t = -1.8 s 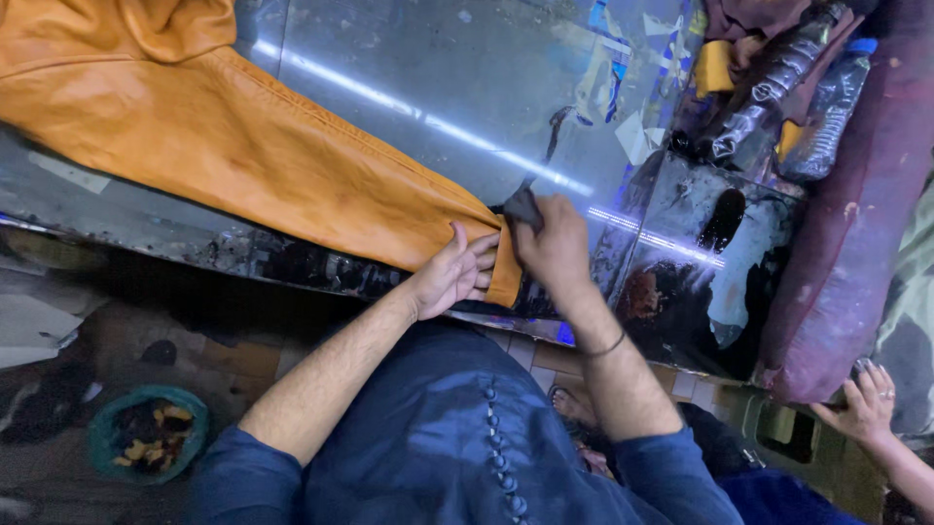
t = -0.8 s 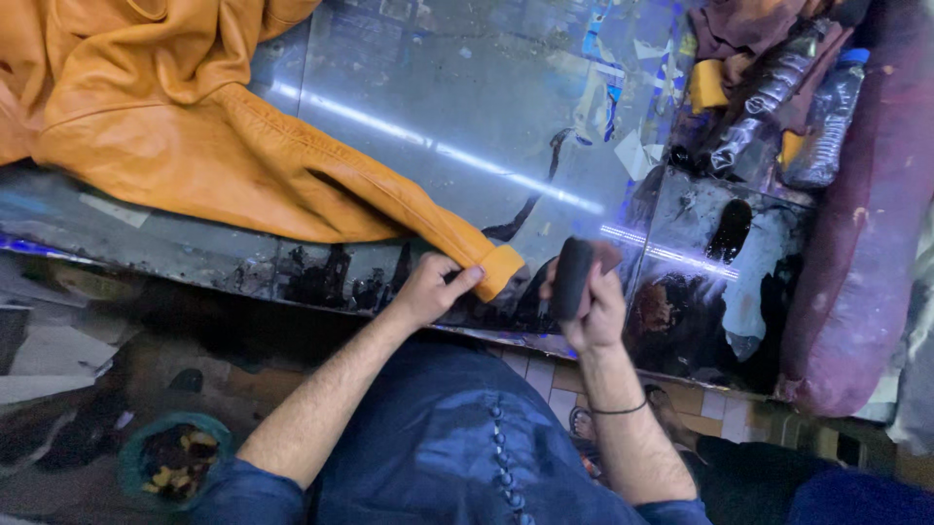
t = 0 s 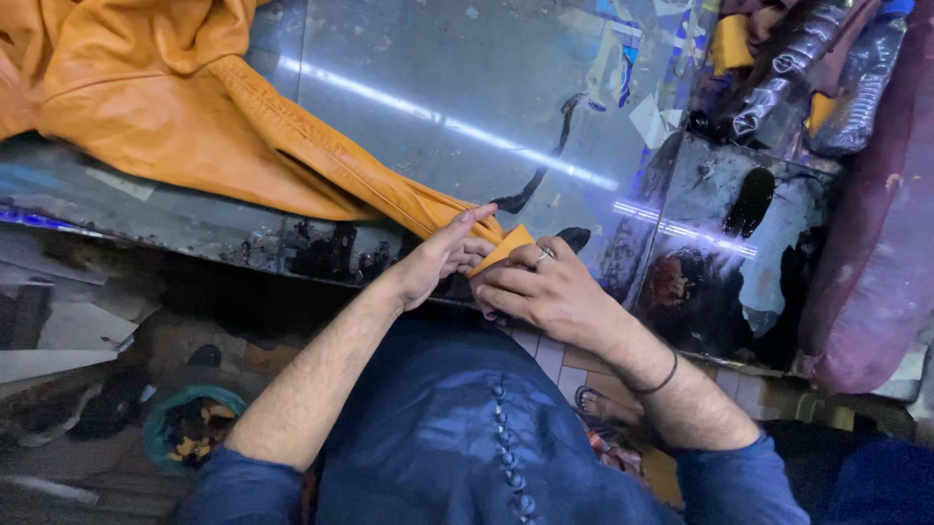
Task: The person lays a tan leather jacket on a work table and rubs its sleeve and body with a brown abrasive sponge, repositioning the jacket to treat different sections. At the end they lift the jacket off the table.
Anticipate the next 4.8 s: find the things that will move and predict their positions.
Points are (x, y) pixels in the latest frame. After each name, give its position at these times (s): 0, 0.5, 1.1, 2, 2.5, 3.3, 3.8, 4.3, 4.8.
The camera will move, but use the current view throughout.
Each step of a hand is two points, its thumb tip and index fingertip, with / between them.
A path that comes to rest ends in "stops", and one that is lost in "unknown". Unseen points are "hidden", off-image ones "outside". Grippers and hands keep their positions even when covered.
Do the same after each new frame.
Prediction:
tan leather jacket: (190, 109) (190, 118) (197, 97) (193, 81) (257, 29) (194, 36) (200, 30) (195, 41) (187, 62)
brown abrasive sponge: (504, 280) (536, 236) (570, 249) (528, 254) (572, 265) (569, 308) (476, 298) (500, 307) (489, 271)
left hand: (465, 217)/(492, 211) (465, 234)/(486, 215) (519, 234)/(521, 199) (453, 233)/(479, 233) (470, 193)/(500, 179) (475, 250)/(505, 252) (458, 218)/(503, 242) (431, 242)/(481, 271) (443, 328)/(453, 299)
right hand: (529, 286)/(502, 270) (528, 258)/(504, 237) (613, 265)/(589, 238) (528, 281)/(507, 260) (585, 259)/(581, 238) (564, 303)/(575, 292) (487, 309)/(495, 276) (498, 326)/(499, 293) (524, 273)/(508, 243)

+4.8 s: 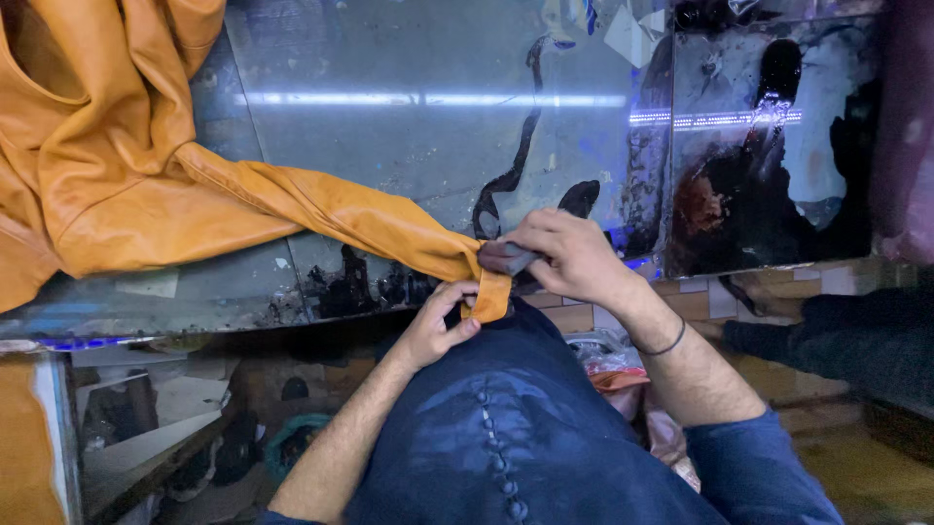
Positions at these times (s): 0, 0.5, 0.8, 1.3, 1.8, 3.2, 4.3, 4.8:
tan leather jacket: (146, 160) (137, 129) (138, 101) (116, 71) (99, 57) (129, 66) (156, 121) (150, 124)
brown abrasive sponge: (505, 258) (511, 276) (509, 303) (466, 337) (457, 333) (487, 328) (606, 297) (611, 268)
left hand: (480, 326)/(481, 292) (429, 359)/(433, 311) (383, 340)/(389, 296) (375, 231)/(383, 214) (453, 230)/(476, 211) (429, 262)/(448, 246) (513, 287)/(521, 216) (519, 235)/(528, 204)
right hand: (541, 249)/(515, 225) (529, 256)/(488, 258) (525, 302)/(496, 315) (481, 351)/(465, 331) (473, 348)/(458, 316) (493, 352)/(479, 323) (624, 288)/(577, 260) (614, 259)/(606, 240)

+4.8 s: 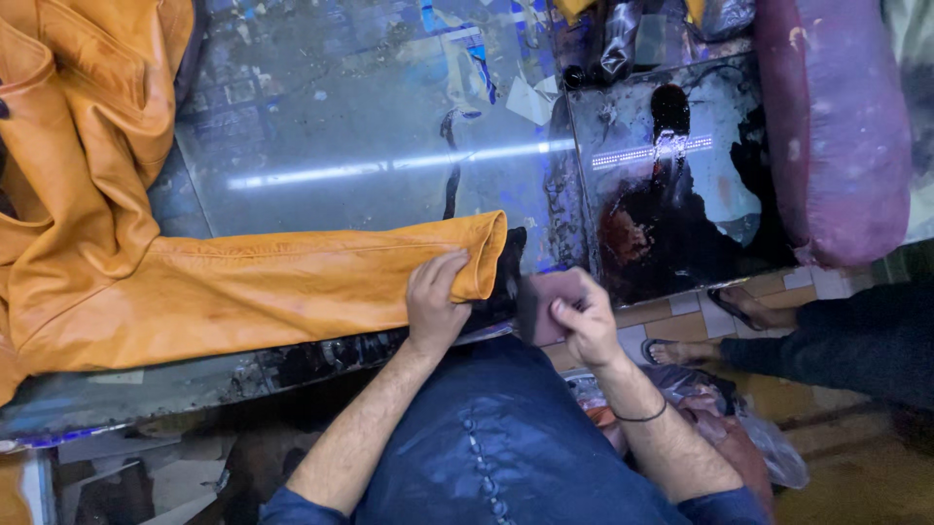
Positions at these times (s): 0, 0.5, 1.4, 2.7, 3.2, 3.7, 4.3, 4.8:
tan leather jacket: (102, 233) (102, 222) (99, 217) (102, 235) (103, 229) (144, 234) (144, 231) (150, 237)
brown abrasive sponge: (549, 306) (530, 195) (494, 231) (504, 332) (495, 286) (648, 137) outside outside
left hand: (466, 284)/(466, 255) (458, 288)/(451, 267) (448, 295)/(446, 278) (460, 290)/(446, 276) (457, 293)/(445, 276) (479, 311)/(473, 279) (483, 311)/(478, 275) (482, 310)/(479, 275)
right hand: (549, 297)/(541, 280) (518, 202)/(523, 190) (497, 245)/(489, 218) (515, 339)/(491, 317) (503, 280)/(507, 258) (644, 132)/(671, 113) outside (716, 17)/outside

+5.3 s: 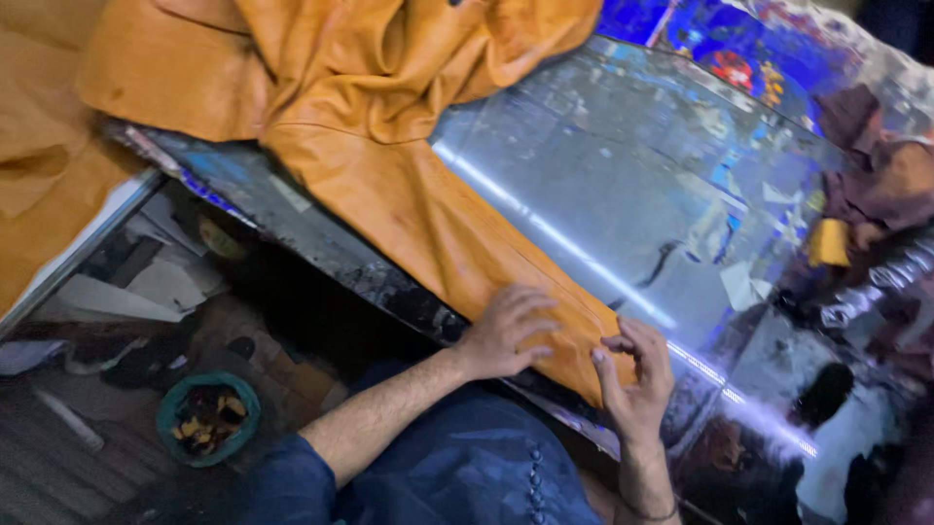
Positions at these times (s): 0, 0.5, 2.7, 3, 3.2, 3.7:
tan leather jacket: (379, 124) (367, 85) outside outside outside outside
left hand: (546, 351)/(553, 322) (406, 218)/(362, 205) outside outside outside (221, 258)/(227, 246)
right hand: (600, 353)/(621, 327) (479, 271)/(486, 238) outside outside (94, 30)/(92, 41) (365, 257)/(369, 245)

